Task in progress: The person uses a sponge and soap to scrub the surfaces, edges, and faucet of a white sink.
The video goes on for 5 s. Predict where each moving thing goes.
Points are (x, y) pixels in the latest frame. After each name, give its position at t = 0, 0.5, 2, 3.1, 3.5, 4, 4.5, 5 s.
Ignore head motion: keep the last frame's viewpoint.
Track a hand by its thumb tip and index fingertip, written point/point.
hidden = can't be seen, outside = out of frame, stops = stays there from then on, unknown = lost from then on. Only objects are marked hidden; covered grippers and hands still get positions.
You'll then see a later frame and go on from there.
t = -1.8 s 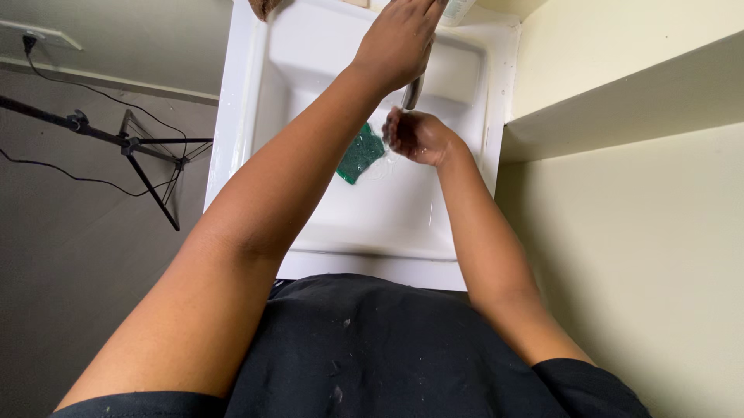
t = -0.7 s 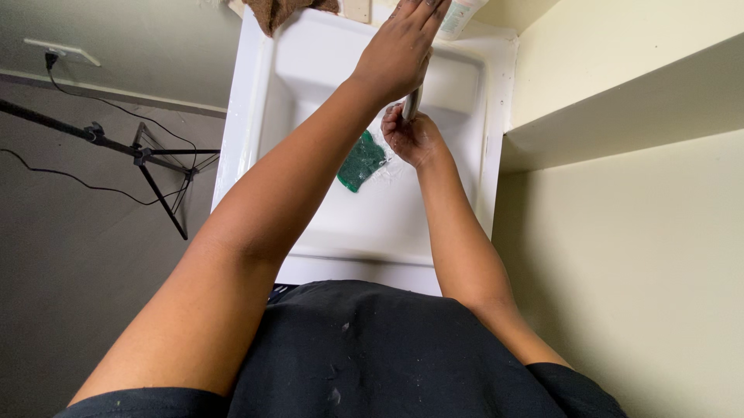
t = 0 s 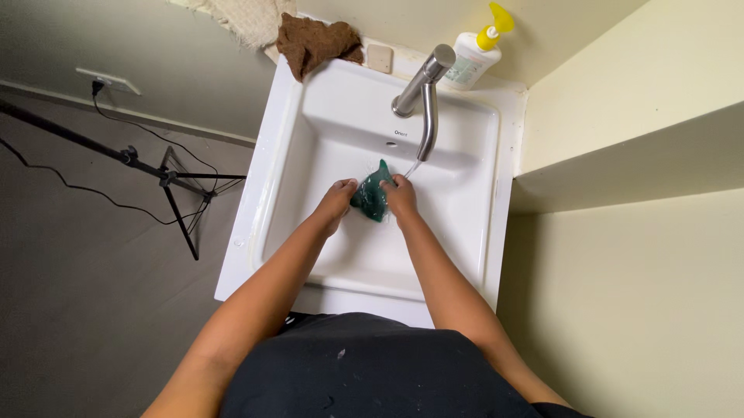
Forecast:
green scouring sponge: (372, 194) (376, 183) (332, 194) (344, 213) (350, 208) (333, 232) (363, 211) (361, 213)
beige bar of soap: (379, 57) (379, 57) (357, 159) (365, 191) (371, 186) (378, 180) (384, 175) (383, 200)
left hand: (355, 183)/(354, 182) (377, 170)/(387, 176) (332, 194)/(325, 184) (343, 175)/(374, 184) (328, 169)/(385, 187) (320, 167)/(369, 171) (361, 206)/(367, 203) (366, 193)/(366, 212)
right hand: (381, 184)/(385, 181) (383, 171)/(392, 162) (354, 154)/(350, 153) (352, 181)/(369, 181) (359, 173)/(361, 155) (335, 192)/(337, 171) (386, 155)/(385, 159) (394, 167)/(374, 186)

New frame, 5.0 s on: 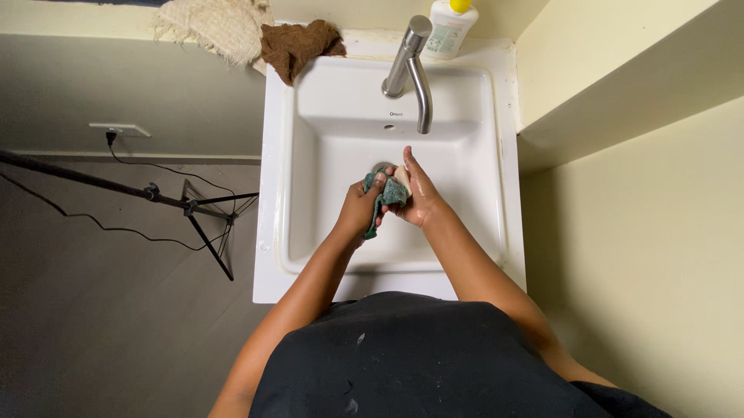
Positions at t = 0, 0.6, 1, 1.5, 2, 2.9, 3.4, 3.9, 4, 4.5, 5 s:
green scouring sponge: (384, 196) (377, 194) (357, 198) (339, 222) (350, 195) (369, 200) (355, 197) (367, 184) (381, 179) (347, 178) (337, 191)
beige bar of soap: (402, 179) (383, 161) (369, 161) hidden hidden (410, 155) (382, 192) (407, 159) (407, 149) (360, 155) (349, 166)
left hand: (385, 176)/(389, 195) (360, 148)/(391, 161) (344, 143)/(394, 143) (342, 150)/(373, 141) (331, 150)/(374, 142) (364, 166)/(376, 154) (327, 147)/(344, 172) (344, 180)/(338, 164) (341, 180)/(335, 168) (346, 160)/(368, 154) (318, 163)/(366, 148)
right hand: (407, 145)/(391, 169) (366, 173)/(372, 159) (352, 156)/(371, 151) (333, 177)/(335, 155) (352, 159)/(344, 143) (414, 138)/(405, 139) (407, 165)/(372, 182) (386, 167)/(392, 162) (384, 158)/(391, 152) (336, 168)/(345, 142) (329, 160)/(335, 149)

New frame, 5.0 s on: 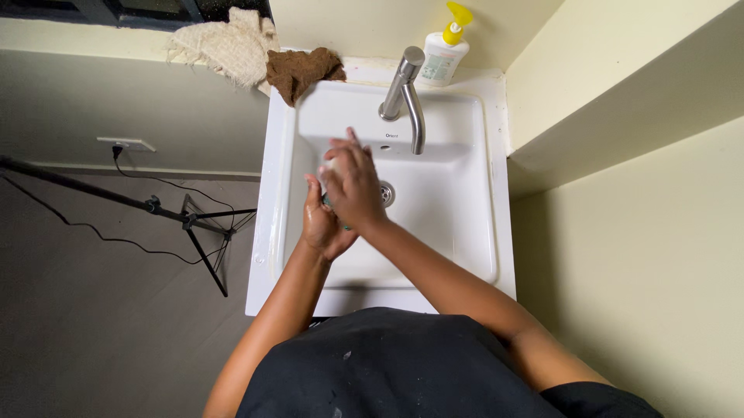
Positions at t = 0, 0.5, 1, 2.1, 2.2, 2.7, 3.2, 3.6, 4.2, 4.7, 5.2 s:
green scouring sponge: (330, 202) (313, 190) (362, 204) (374, 208) (378, 200) (334, 186) (352, 219) (332, 199) (343, 195) (340, 232) (343, 212)
beige bar of soap: (343, 179) (333, 189) (386, 190) (394, 173) (401, 166) (380, 186) (359, 205) hidden hidden hidden hidden
left hand: (312, 174)/(360, 162) (311, 174)/(351, 162) (362, 193)/(374, 185) (367, 211)/(370, 218) (356, 206)/(358, 213) (330, 168)/(362, 156) (334, 168)/(373, 163) (333, 171)/(349, 156) (309, 169)/(341, 161) (322, 165)/(365, 151) (321, 159)/(365, 155)
right hand: (323, 172)/(330, 163) (326, 195)/(323, 179) (390, 169)/(384, 187) (378, 179)/(376, 170) (385, 171)/(387, 162) (335, 186)/(338, 167) (358, 151)/(356, 133) (336, 184)/(328, 169) (329, 211)/(332, 202) (323, 180)/(325, 171) (332, 163)/(333, 151)

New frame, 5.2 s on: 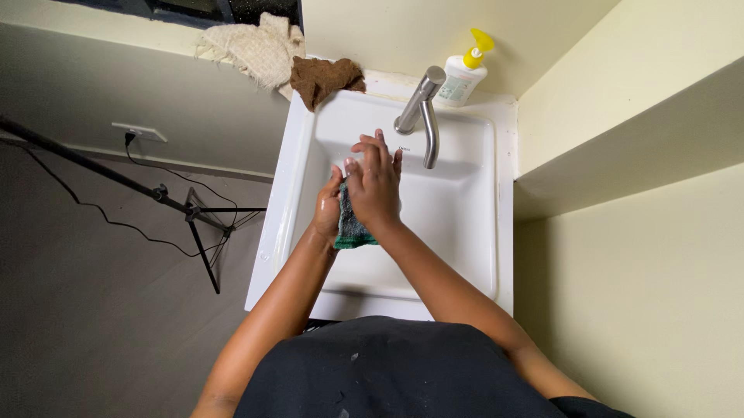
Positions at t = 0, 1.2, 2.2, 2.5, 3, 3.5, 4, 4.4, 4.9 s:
green scouring sponge: (351, 218) (381, 204) (350, 190) (357, 234) (353, 238) (352, 217) (353, 207) (390, 206) (357, 213)
beige bar of soap: hidden (410, 211) (355, 218) (362, 203) (371, 182) (379, 166) (361, 121) stops
left hand: (335, 164)/(377, 163) (375, 188)/(386, 187) (345, 174)/(368, 177) (335, 174)/(374, 168) (322, 173)/(360, 168) (350, 203)/(359, 195) (335, 187)/(348, 195) (336, 215)/(337, 212) (292, 202)/(248, 163)
right hand: (346, 169)/(348, 157) (414, 183)/(408, 193) (344, 223)/(347, 212) (341, 186)/(354, 180) (335, 193)/(342, 184) (377, 147)/(378, 156) (352, 209)/(355, 196) (410, 209)/(405, 198) (366, 250)/(356, 218)

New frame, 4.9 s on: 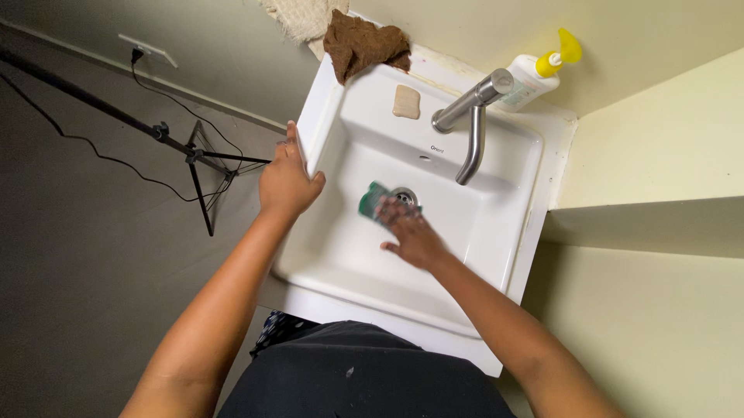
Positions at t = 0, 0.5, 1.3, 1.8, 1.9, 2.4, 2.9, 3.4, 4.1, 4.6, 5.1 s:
green scouring sponge: (381, 204) (400, 225) (379, 188) (363, 183) (352, 209) (405, 219) (398, 219) (390, 209) (389, 191) (349, 208) (364, 214)
right hand: (381, 245)/(379, 209) (395, 226)/(405, 217) (351, 235)/(352, 194) (342, 209)/(368, 174) (335, 250)/(341, 207) (393, 270)/(392, 230) (406, 231)/(400, 210) (377, 230)/(380, 198) (371, 206)/(381, 174) (336, 255)/(337, 212) (361, 258)/(355, 217)

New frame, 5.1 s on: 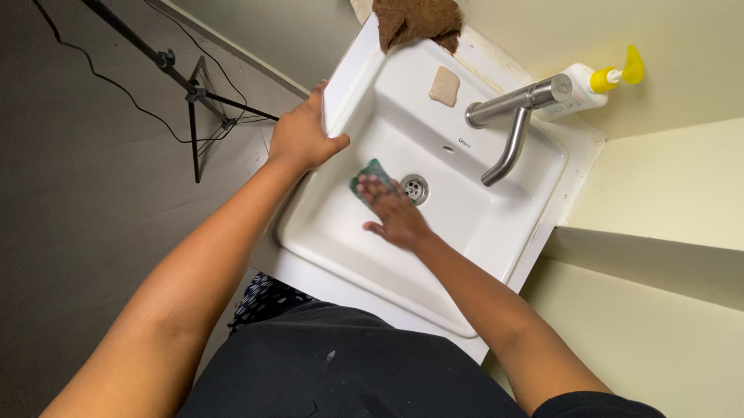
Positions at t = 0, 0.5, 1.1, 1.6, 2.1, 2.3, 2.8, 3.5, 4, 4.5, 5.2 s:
green scouring sponge: (373, 183) (393, 197) (408, 195) (394, 192) (389, 193) (398, 199) (408, 192) (398, 192) (395, 193) (381, 178) (370, 151)
left hand: (342, 143)/(320, 83) (343, 141)/(319, 79) (345, 138)/(322, 80) (344, 135)/(322, 79) (344, 133)/(321, 71) (349, 132)/(330, 73) (399, 181)/(397, 188) (387, 200)/(390, 171) (378, 177)/(375, 157) (331, 152)/(305, 94) (332, 147)/(306, 90)
right hand: (361, 227)/(362, 185) (373, 232)/(390, 193) (388, 237)/(401, 196) (380, 243)/(389, 198) (384, 206)/(382, 192) (400, 202)/(404, 189) (428, 192)/(426, 173) (409, 200)/(413, 179) (396, 194)/(395, 171) (363, 206)/(370, 166) (370, 171)/(368, 142)

